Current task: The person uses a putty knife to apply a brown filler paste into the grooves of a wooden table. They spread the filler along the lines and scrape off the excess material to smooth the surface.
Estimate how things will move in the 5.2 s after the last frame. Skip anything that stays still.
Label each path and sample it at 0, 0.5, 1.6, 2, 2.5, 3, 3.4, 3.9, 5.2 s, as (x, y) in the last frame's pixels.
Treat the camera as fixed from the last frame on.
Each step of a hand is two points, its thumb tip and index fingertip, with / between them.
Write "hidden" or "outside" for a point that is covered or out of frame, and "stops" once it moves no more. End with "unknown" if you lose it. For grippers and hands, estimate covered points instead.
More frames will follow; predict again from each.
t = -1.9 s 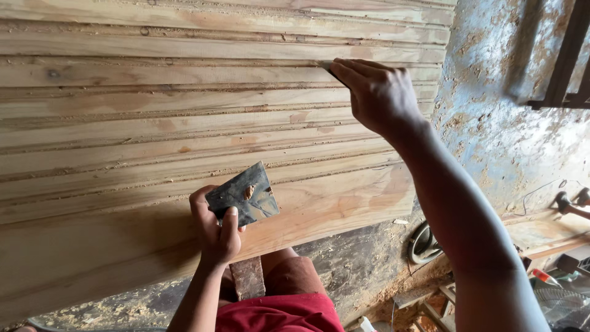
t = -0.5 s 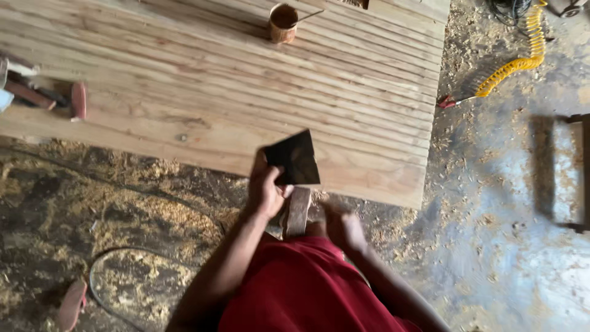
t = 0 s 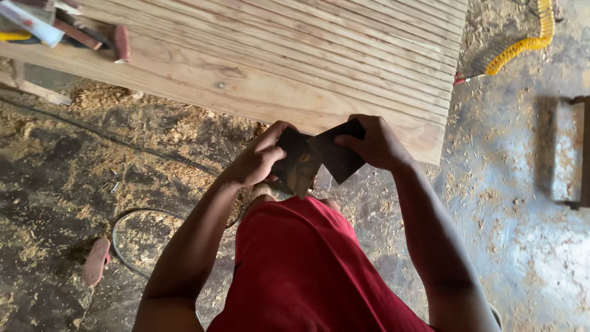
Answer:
dark metal putty scraper blade: (297, 161) (277, 148) (289, 143) (290, 138) (285, 135) (285, 129) (281, 125) (264, 131) (215, 112)
dark metal putty scraper blade: (338, 151) (307, 168) (330, 152) (317, 167) (312, 166) (314, 164) (310, 166) (341, 138) (303, 160)
left hand: (280, 156)/(295, 136) (261, 150)/(258, 116) (276, 143)/(271, 120) (274, 147)/(273, 120) (270, 146)/(268, 119) (272, 144)/(264, 117) (270, 142)/(261, 114) (251, 142)/(242, 124) (210, 126)/(195, 115)
right hand: (337, 144)/(345, 135) (307, 157)/(314, 147) (329, 140)/(338, 137) (326, 153)/(334, 145) (319, 151)/(327, 143) (320, 147)/(330, 139) (318, 148)/(327, 138) (346, 135)/(350, 129) (306, 154)/(305, 145)

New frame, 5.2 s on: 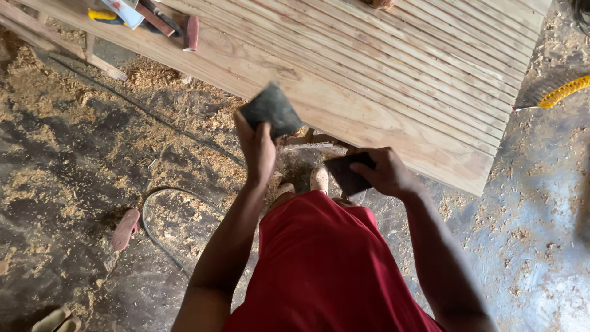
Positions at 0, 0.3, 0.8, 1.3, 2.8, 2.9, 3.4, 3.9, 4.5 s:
dark metal putty scraper blade: (272, 113) (288, 128) (315, 154) (276, 153) (307, 156) (303, 157) (306, 160) (286, 142) (278, 148)
dark metal putty scraper blade: (349, 172) (344, 147) (359, 162) (346, 153) (326, 156) (322, 159) (327, 159) (296, 173) (294, 175)
left hand: (266, 126)/(252, 113) (317, 174)/(322, 154) (315, 171)/(311, 147) (276, 158)/(269, 140) (314, 178)/(310, 153) (311, 174)/(306, 153) (313, 182)/(312, 157) (279, 149)/(277, 141) (268, 150)/(259, 138)
right hand: (354, 167)/(353, 157) (352, 140)/(349, 137) (368, 153)/(367, 156) (350, 146)/(355, 148) (319, 158)/(315, 158) (317, 161)/(312, 159) (321, 160)/(317, 159) (308, 185)/(293, 169) (309, 182)/(289, 165)

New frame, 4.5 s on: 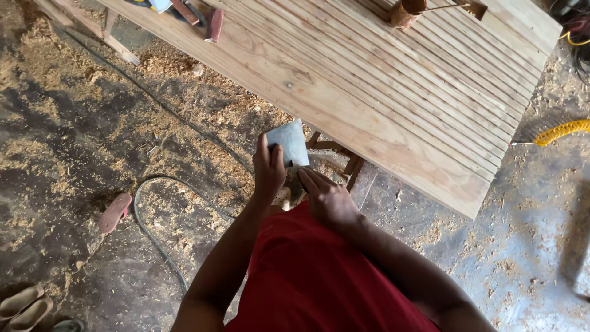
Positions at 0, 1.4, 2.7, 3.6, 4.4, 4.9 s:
dark metal putty scraper blade: (289, 145) (274, 149) (321, 145) (353, 159) (317, 172) (303, 125)
dark metal putty scraper blade: (301, 172) (289, 154) (332, 165) (359, 159) (369, 162) (318, 175)
left hand: (278, 146)/(271, 133) (268, 152)/(262, 142) (312, 152)/(308, 142) (349, 161)/(339, 148) (308, 184)/(294, 163) (299, 126)/(303, 127)
right hand: (314, 181)/(298, 163) (294, 166)/(288, 156) (345, 183)/(337, 157) (367, 162)/(356, 148) (370, 163)/(367, 150) (329, 181)/(318, 170)

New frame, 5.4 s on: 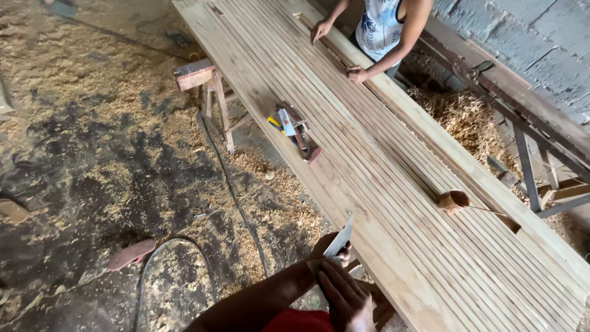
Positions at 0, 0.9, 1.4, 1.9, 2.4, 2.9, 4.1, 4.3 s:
dark metal putty scraper blade: (338, 240) (359, 259) (371, 273) (366, 258) (402, 286) (404, 264) (379, 281) hidden
dark metal putty scraper blade: (317, 268) (359, 288) (403, 268) (446, 252) (431, 266) (421, 311) (397, 293) (398, 286)
left hand: (342, 231)/(349, 241) (368, 251)/(372, 266) (378, 255)/(382, 277) (371, 256)/(381, 271) (400, 271)/(405, 271) (403, 253)/(406, 252) (374, 276)/(389, 258) (365, 268)/(380, 256)
right hand: (330, 281)/(323, 271) (376, 297)/(368, 286) (400, 289)/(398, 274) (451, 254)/(448, 251) (451, 253)/(433, 263) (435, 287)/(425, 290) (409, 286)/(405, 283) (406, 281)/(403, 279)

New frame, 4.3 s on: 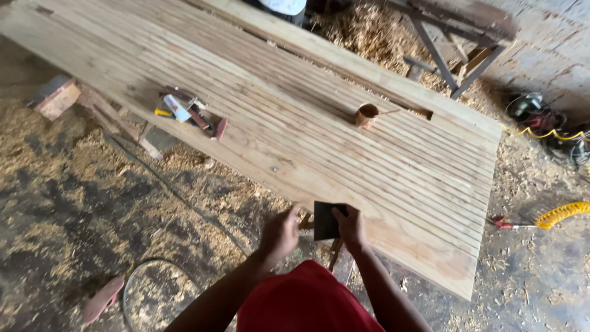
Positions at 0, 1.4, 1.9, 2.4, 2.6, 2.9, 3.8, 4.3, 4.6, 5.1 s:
dark metal putty scraper blade: hidden (303, 212) (294, 225) (293, 215) (299, 210) (300, 209) (307, 218) (326, 206) (326, 217) (320, 244)
dark metal putty scraper blade: (328, 220) (333, 217) (306, 231) (306, 226) (312, 216) (317, 216) (352, 202) (341, 220) (333, 217) (361, 231)
left hand: (293, 218)/(300, 202) (301, 218)/(302, 204) (285, 220)/(286, 215) (287, 206)/(286, 200) (290, 202)/(291, 197) (293, 200)/(294, 195) (304, 210)/(304, 208) (324, 212)/(328, 194) (318, 226)/(326, 206) (315, 230)/(323, 224)
right hand: (332, 213)/(332, 211) (336, 223)/(337, 216) (319, 242)/(309, 231) (319, 246)/(303, 231) (325, 243)/(321, 237) (340, 246)/(342, 245) (359, 208)/(354, 195) (344, 223)/(343, 224) (338, 220)/(337, 216) (373, 223)/(364, 224)

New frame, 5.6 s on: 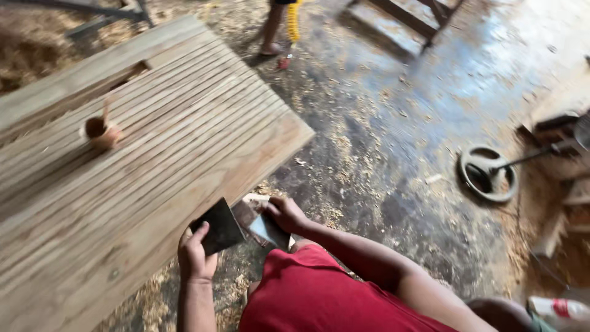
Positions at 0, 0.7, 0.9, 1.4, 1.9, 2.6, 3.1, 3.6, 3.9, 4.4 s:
dark metal putty scraper blade: (218, 227) (262, 215) (250, 223) (243, 196) (247, 224) (201, 228) (193, 245) (154, 214) (157, 169) (115, 206)
dark metal putty scraper blade: (270, 230) (288, 203) (275, 208) (282, 170) (266, 199) (215, 226) (175, 248) (135, 228) (125, 214) (124, 219)
left hand: (208, 224)/(211, 213) (255, 204)/(248, 189) (244, 211)/(239, 208) (231, 189)/(230, 186) (224, 224)/(219, 219) (179, 255)/(180, 225) outside/(30, 317) (130, 222)/(149, 224) (115, 229)/(129, 230) (108, 217)/(119, 215)
right hand: (263, 204)/(267, 208) (293, 185)/(295, 188) (281, 189)/(282, 191) (282, 154)/(287, 159) (252, 188)/(256, 189) (207, 217)/(204, 218) (188, 226)/(185, 228) (154, 199)/(154, 202) (166, 159)/(167, 159) (138, 170)/(138, 175)

